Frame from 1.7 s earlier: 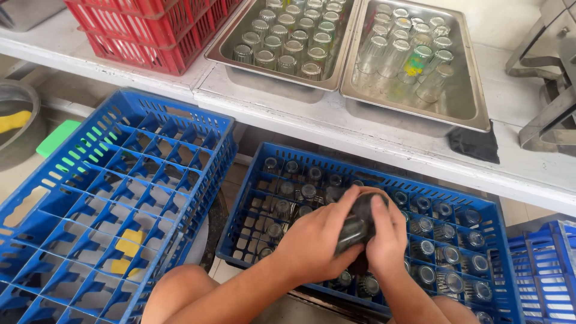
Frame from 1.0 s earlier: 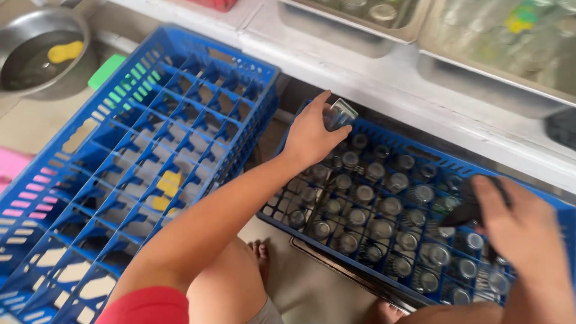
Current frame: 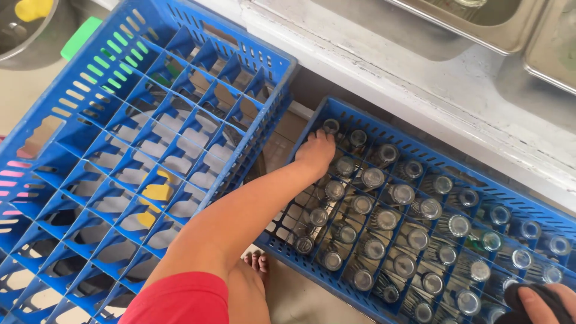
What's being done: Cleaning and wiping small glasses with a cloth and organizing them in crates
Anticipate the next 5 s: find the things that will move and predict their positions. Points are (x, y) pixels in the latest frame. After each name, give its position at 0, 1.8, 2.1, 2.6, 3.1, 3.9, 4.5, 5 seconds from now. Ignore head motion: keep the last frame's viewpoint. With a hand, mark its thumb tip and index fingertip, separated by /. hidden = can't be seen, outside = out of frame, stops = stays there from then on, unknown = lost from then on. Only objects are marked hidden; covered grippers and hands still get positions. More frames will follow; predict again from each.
black wiping cloth: hidden hidden outside outside outside (430, 319) outside (456, 313)
left hand: (318, 162)/(327, 137) outside unknown

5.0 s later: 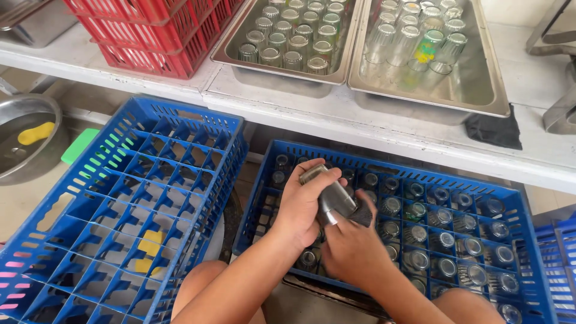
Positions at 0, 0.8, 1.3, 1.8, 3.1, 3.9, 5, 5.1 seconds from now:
black wiping cloth: (349, 209) (350, 210) (334, 218) (356, 207) (341, 174) (339, 191) (328, 201) (357, 188)
small clear ribbed glass: (328, 191) (328, 192) (323, 184) (332, 191) (331, 200) (330, 195) (325, 200) (341, 193)
left hand: (339, 170)/(325, 160) (341, 179)/(326, 164) (332, 179)/(333, 165) (337, 178)/(336, 166) (309, 160)/(342, 166) (323, 174)/(328, 185) (319, 174)/(330, 177) (323, 174)/(336, 182)
right hand: (324, 243)/(326, 224) (321, 244)/(321, 211) (327, 248)/(314, 214) (326, 241)/(318, 215) (332, 228)/(335, 185) (344, 194)/(338, 167) (348, 192)/(337, 167) (357, 183)/(350, 158)

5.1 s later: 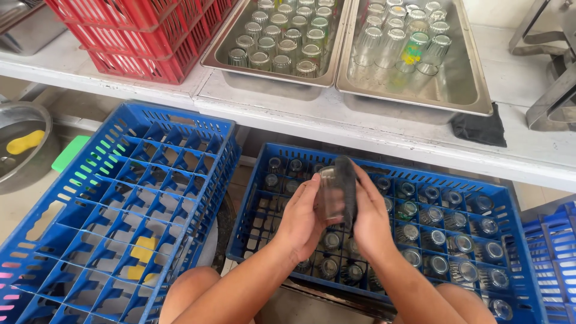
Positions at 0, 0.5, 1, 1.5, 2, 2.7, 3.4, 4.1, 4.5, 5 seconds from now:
black wiping cloth: (347, 191) (315, 202) (309, 201) (327, 188) (336, 199) (353, 198) (338, 187) (343, 196) (346, 200) (333, 194)
small clear ribbed glass: (332, 195) (318, 195) (314, 195) (323, 196) (327, 189) (344, 209) (332, 207) (337, 219) (332, 208) (324, 201)
left hand: (314, 177)/(327, 185) (310, 169)/(315, 183) (311, 171)/(316, 180) (323, 181)/(329, 184) (336, 190)/(337, 181) (349, 225)/(340, 190) (337, 194)/(340, 191) (347, 206)/(352, 210) (333, 210)/(329, 166) (327, 201)/(315, 157)
right hand: (347, 186)/(340, 161) (329, 203)/(328, 171) (329, 201)/(327, 171) (341, 195)/(346, 163) (343, 204)/(349, 171) (361, 182)/(343, 171) (349, 189)/(342, 172) (360, 189)/(350, 180) (344, 194)/(343, 183) (336, 199)/(339, 173)

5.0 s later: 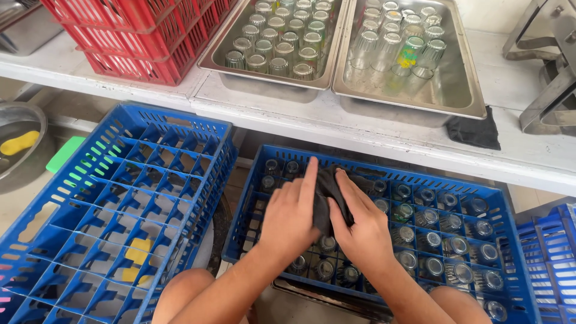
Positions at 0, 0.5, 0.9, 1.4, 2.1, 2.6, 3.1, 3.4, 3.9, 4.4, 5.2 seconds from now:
black wiping cloth: (329, 198) (329, 199) (330, 193) (340, 188) (335, 194) (326, 193) (335, 191) (329, 197) (340, 200) (326, 194) (332, 196)
small clear ribbed glass: (320, 205) (320, 204) (317, 200) (324, 202) (325, 201) (317, 197) (323, 200) (321, 203) (325, 210) (315, 199) (296, 186)
left hand: (323, 205)/(311, 161) (316, 201)/(315, 162) (312, 208)/(315, 159) (324, 208)/(325, 168) (327, 201)/(319, 164) (325, 204)/(312, 157) (335, 213)/(313, 162) (336, 213)/(309, 162) (333, 216)/(316, 168) (328, 209)/(301, 157) (325, 207)/(314, 167)
right hand: (332, 203)/(335, 177) (334, 203)/(335, 181) (338, 202)/(338, 180) (345, 204)/(341, 181) (344, 201)/(340, 179) (340, 205)/(336, 180) (340, 206)/(337, 186) (341, 206)/(339, 190) (342, 208)/(338, 185) (339, 204)/(337, 184) (338, 204)/(337, 183)

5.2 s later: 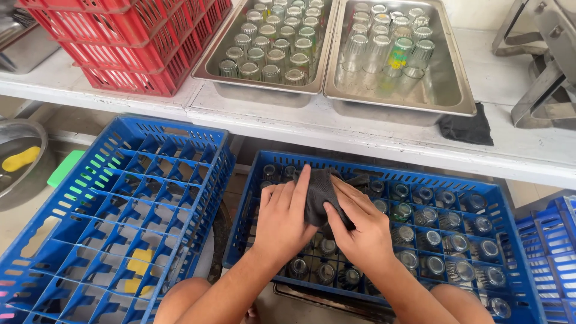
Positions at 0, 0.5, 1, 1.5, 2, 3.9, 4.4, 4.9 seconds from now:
black wiping cloth: (324, 196) (346, 208) (333, 205) (306, 222) (306, 232) hidden hidden (405, 226)
small clear ribbed glass: (288, 188) (278, 182) (309, 192) (292, 197) (289, 201) (251, 194) (251, 197) hidden
left hand: (318, 208)/(305, 169) (268, 170)/(286, 174) (313, 194)/(314, 182) (300, 183)/(289, 170) (303, 186)/(298, 176) (262, 201)/(261, 189) (261, 198)/(263, 197) (272, 207)/(270, 200)
right hand: (330, 204)/(328, 184) (369, 186)/(357, 179) (300, 254)/(301, 196) (288, 251)/(287, 205) (300, 241)/(289, 212) unknown

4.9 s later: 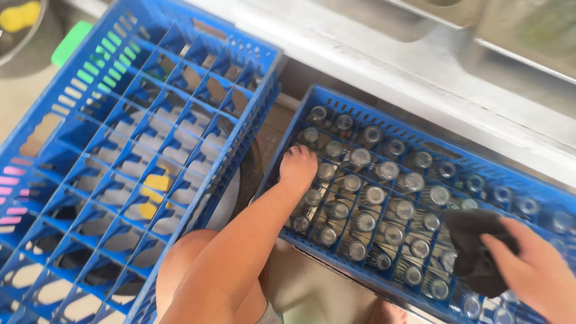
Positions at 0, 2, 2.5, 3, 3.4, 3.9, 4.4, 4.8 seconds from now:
black wiping cloth: (477, 248) hidden outside outside (467, 278) (422, 290) (439, 297) (428, 267)
small clear ribbed glass: hidden outside outside outside (516, 311) (526, 321) outside (535, 309)
left hand: (306, 165)/(305, 156) outside outside (510, 283)/(494, 223) (503, 228)/(469, 191) (493, 239)/(480, 198) (506, 244)/(501, 231) (485, 241)/(473, 211)

